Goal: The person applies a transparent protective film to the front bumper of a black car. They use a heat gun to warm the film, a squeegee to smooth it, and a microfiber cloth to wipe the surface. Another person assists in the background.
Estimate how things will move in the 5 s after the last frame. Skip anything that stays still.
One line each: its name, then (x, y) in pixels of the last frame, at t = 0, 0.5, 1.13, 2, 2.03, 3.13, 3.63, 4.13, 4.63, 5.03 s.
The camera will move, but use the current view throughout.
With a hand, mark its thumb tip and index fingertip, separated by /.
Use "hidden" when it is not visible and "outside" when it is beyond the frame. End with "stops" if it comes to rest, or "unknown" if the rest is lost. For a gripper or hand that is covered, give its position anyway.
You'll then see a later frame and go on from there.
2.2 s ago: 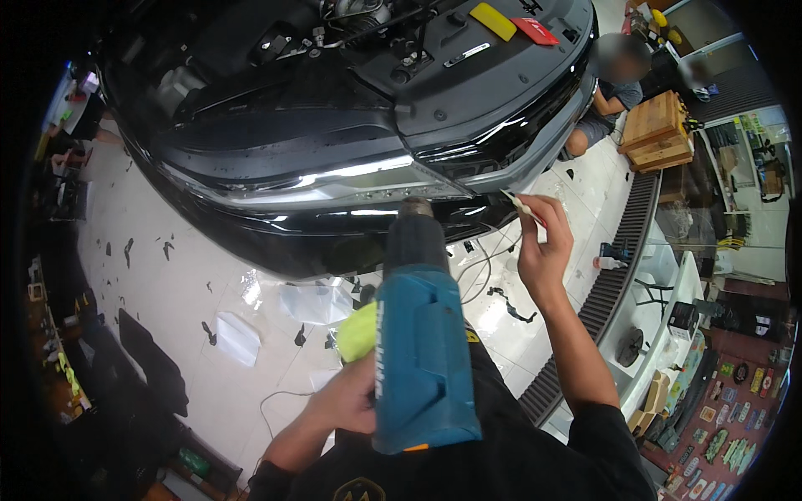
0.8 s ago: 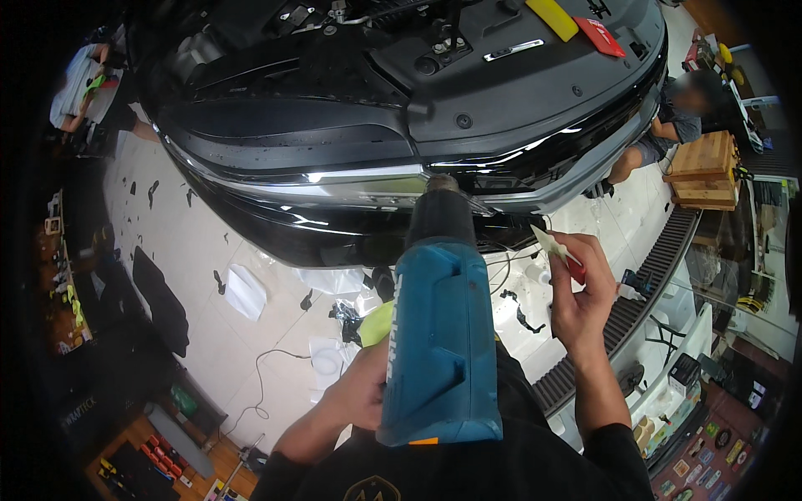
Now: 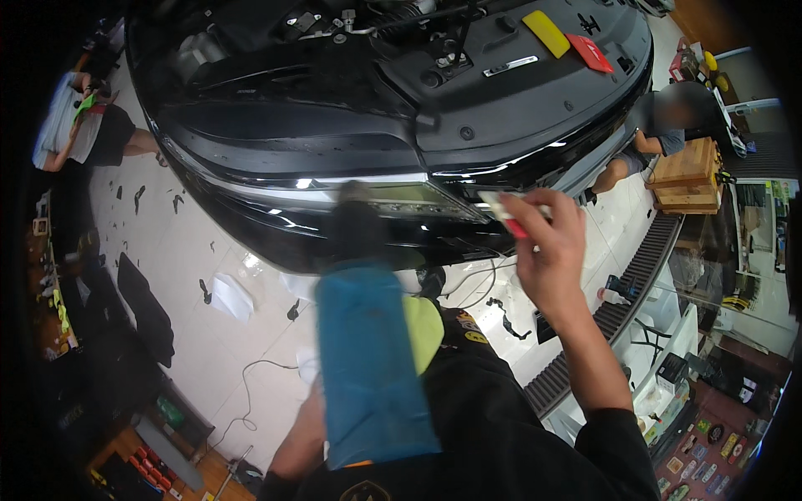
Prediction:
teal Makita heat gun: (368, 344) (278, 375) (219, 366) (216, 355) (216, 355) (231, 375) (352, 419) (508, 374) (462, 331) (463, 292)
white squeegee with red edge: (506, 213) (451, 193) (448, 194) (433, 198) (435, 199) (441, 343) (439, 426) hidden hidden hidden
yellow-green microfiber cloth: (422, 331) (346, 350) (312, 364) (294, 361) (293, 362) (306, 380) (398, 406) (509, 367) (490, 340) (485, 349)
left hand: (412, 400)/(413, 337) (337, 399)/(323, 344) (269, 386)/(249, 356) (259, 377)/(248, 347) (259, 377)/(248, 348) (277, 388)/(261, 366) (396, 426)/(384, 414) (495, 399)/(489, 376) (449, 348)/(448, 333) (456, 309)/(452, 294)
right hand: (526, 229)/(508, 199) (487, 205)/(459, 174) (490, 201)/(466, 173) (469, 205)/(459, 181) (470, 206)/(459, 181) (445, 345)/(443, 333) (413, 435)/(400, 407) (517, 375)/(513, 373) (496, 346)/(497, 344) (487, 359)/(488, 356)

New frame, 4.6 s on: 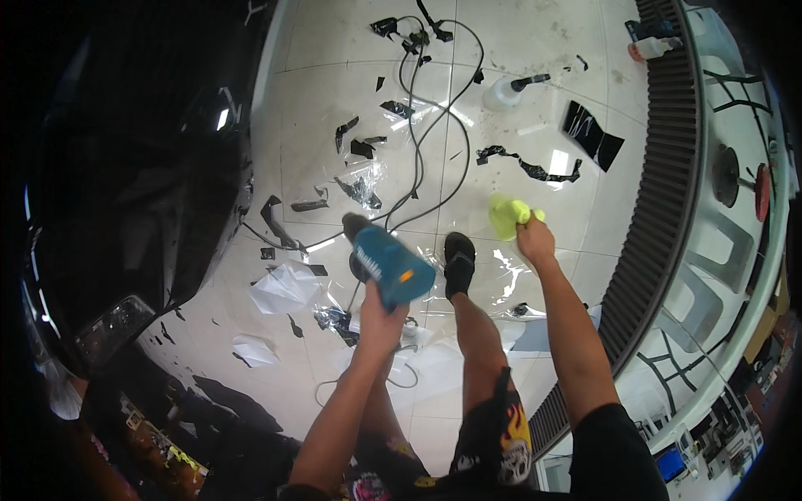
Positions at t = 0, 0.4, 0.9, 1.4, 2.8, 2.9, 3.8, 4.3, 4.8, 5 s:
teal Makita heat gun: (391, 261) (421, 175) (423, 167) stops
white squeegee with red edge: hidden hidden (525, 268) (497, 257) hidden hidden hidden hidden hidden hidden
yellow-green microfiber cloth: (510, 215) (519, 236) (524, 213) (420, 236) (617, 207) (613, 200) hidden hidden hidden hidden
left hand: (403, 298)/(388, 272) (434, 203)/(415, 188) (441, 197)/(419, 182) (409, 224)/(407, 223) (699, 236)/(646, 236) (721, 266)/(656, 258) (148, 459)/(142, 444) (118, 457)/(111, 442) unknown
right hand: (521, 222)/(525, 215) (526, 248)/(528, 241) (534, 229)/(522, 236) (511, 227)/(503, 225) unknown

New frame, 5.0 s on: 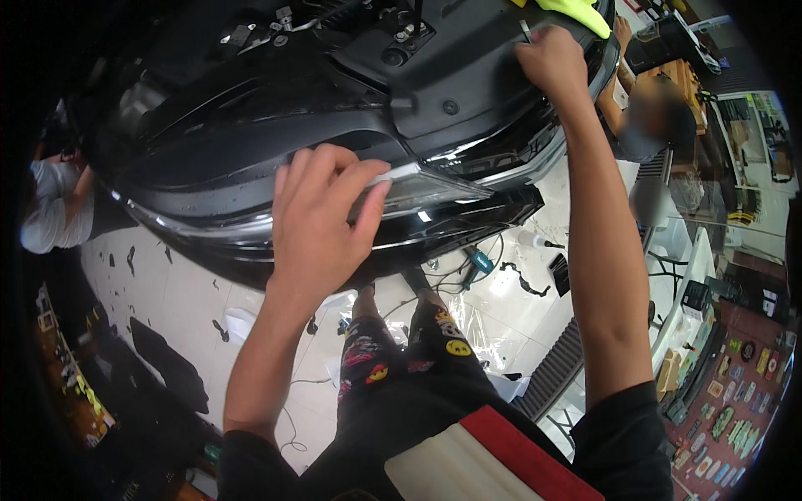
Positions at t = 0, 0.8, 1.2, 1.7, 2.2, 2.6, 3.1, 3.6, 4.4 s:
slim metal utility knife: (526, 34) (464, 230) (451, 217) (444, 218) (442, 226) (449, 230) (456, 229) (451, 231) (448, 233)
left hand: (378, 192)/(380, 171) (369, 204)/(402, 173) (368, 206)/(396, 175) (368, 207)/(399, 177) (359, 209)/(389, 181) (369, 212)/(399, 178) (374, 213)/(404, 178) (368, 216)/(398, 184) (366, 214)/(398, 181)
right hand: (525, 46)/(535, 43) (474, 247)/(479, 221) (463, 235)/(472, 205) (455, 232)/(464, 204) (454, 241)/(466, 212) (466, 249)/(469, 214) (471, 247)/(473, 212) stops

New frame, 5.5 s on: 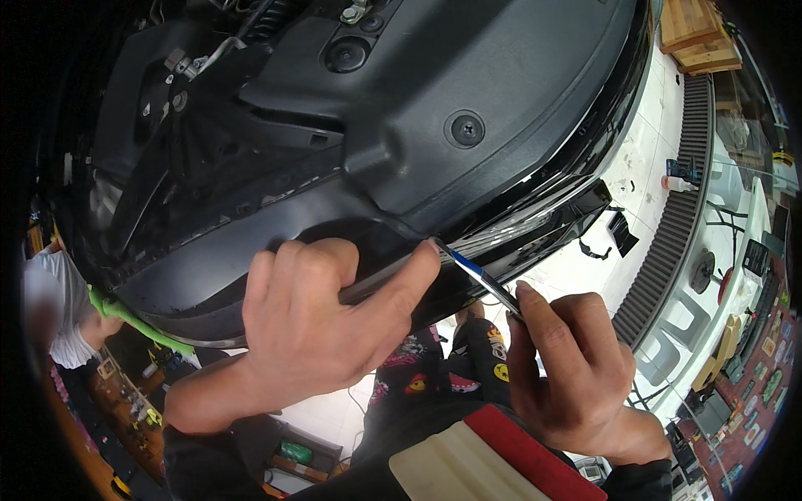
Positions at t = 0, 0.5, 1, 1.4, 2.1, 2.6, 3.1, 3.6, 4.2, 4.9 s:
slim metal utility knife: (494, 287) (497, 287) (498, 269) (497, 256) (511, 282) (493, 240) (440, 241) (545, 195) (459, 242) (488, 220)
right hand: (519, 327)/(531, 284) (534, 329)/(533, 294) (529, 296)/(534, 260) (525, 271)/(529, 240) (540, 286)/(542, 269) (492, 250)/(484, 226) (479, 238)/(459, 224) (492, 239)/(489, 221) (464, 251)/(461, 227) (468, 237)/(474, 222)

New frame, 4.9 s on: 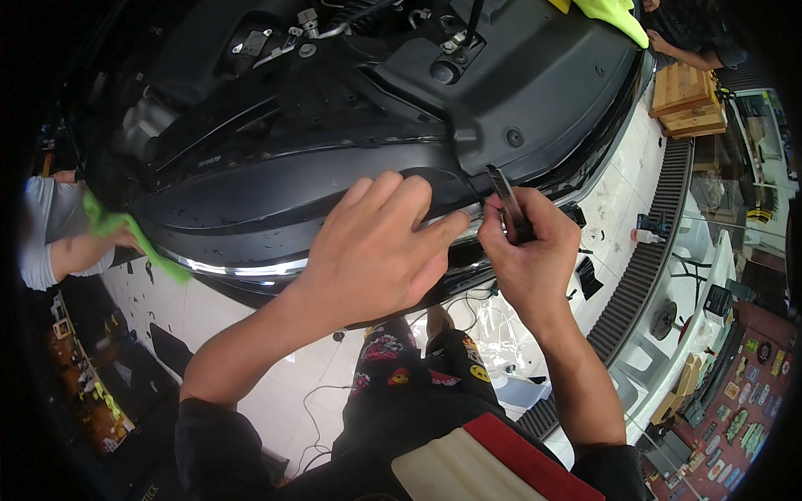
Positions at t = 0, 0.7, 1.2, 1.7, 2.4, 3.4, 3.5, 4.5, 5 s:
slim metal utility knife: (508, 203) (512, 216) (539, 196) (515, 240) (504, 243) (503, 240) (503, 241) (529, 259) (522, 282)
left hand: (429, 247)/(466, 219) (460, 211)/(474, 193) (454, 212)/(470, 203) (427, 223)/(461, 206) (421, 235)/(458, 203) (428, 221)/(460, 209) (428, 221)/(460, 209) (427, 223)/(459, 212) (438, 222)/(460, 209)
right hand: (493, 213)/(498, 204) (480, 216)/(484, 207) (531, 234)/(538, 210) (527, 262)/(539, 238) (517, 268)/(530, 239) (525, 273)/(537, 240) (524, 273)/(536, 241) (530, 283)/(526, 282) (532, 272)/(514, 297)

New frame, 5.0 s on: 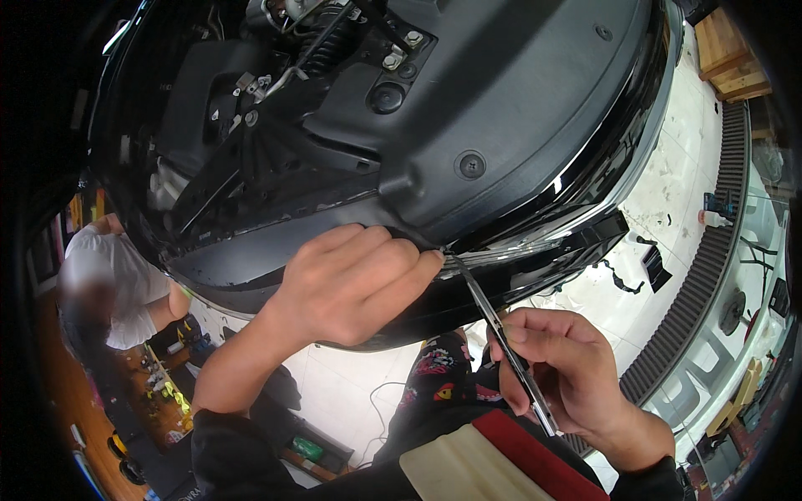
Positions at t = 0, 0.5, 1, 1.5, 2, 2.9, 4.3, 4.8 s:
slim metal utility knife: (504, 341) (503, 343) (502, 345) (496, 344) (528, 316) (493, 278) (499, 268) (497, 266)
left hand: (416, 268)/(430, 257) (414, 268)/(428, 256) (414, 271)/(429, 257) (405, 275)/(429, 260) (410, 271)/(420, 266) (403, 268)/(417, 262) (412, 280)/(427, 274) (409, 276)/(426, 273)
right hand: (516, 329)/(493, 357) (512, 324)/(490, 352) (510, 323)/(490, 353) (504, 319)/(480, 345) (537, 332)/(523, 337) (520, 302)/(523, 276) (525, 293)/(533, 267) (529, 285)/(533, 264)

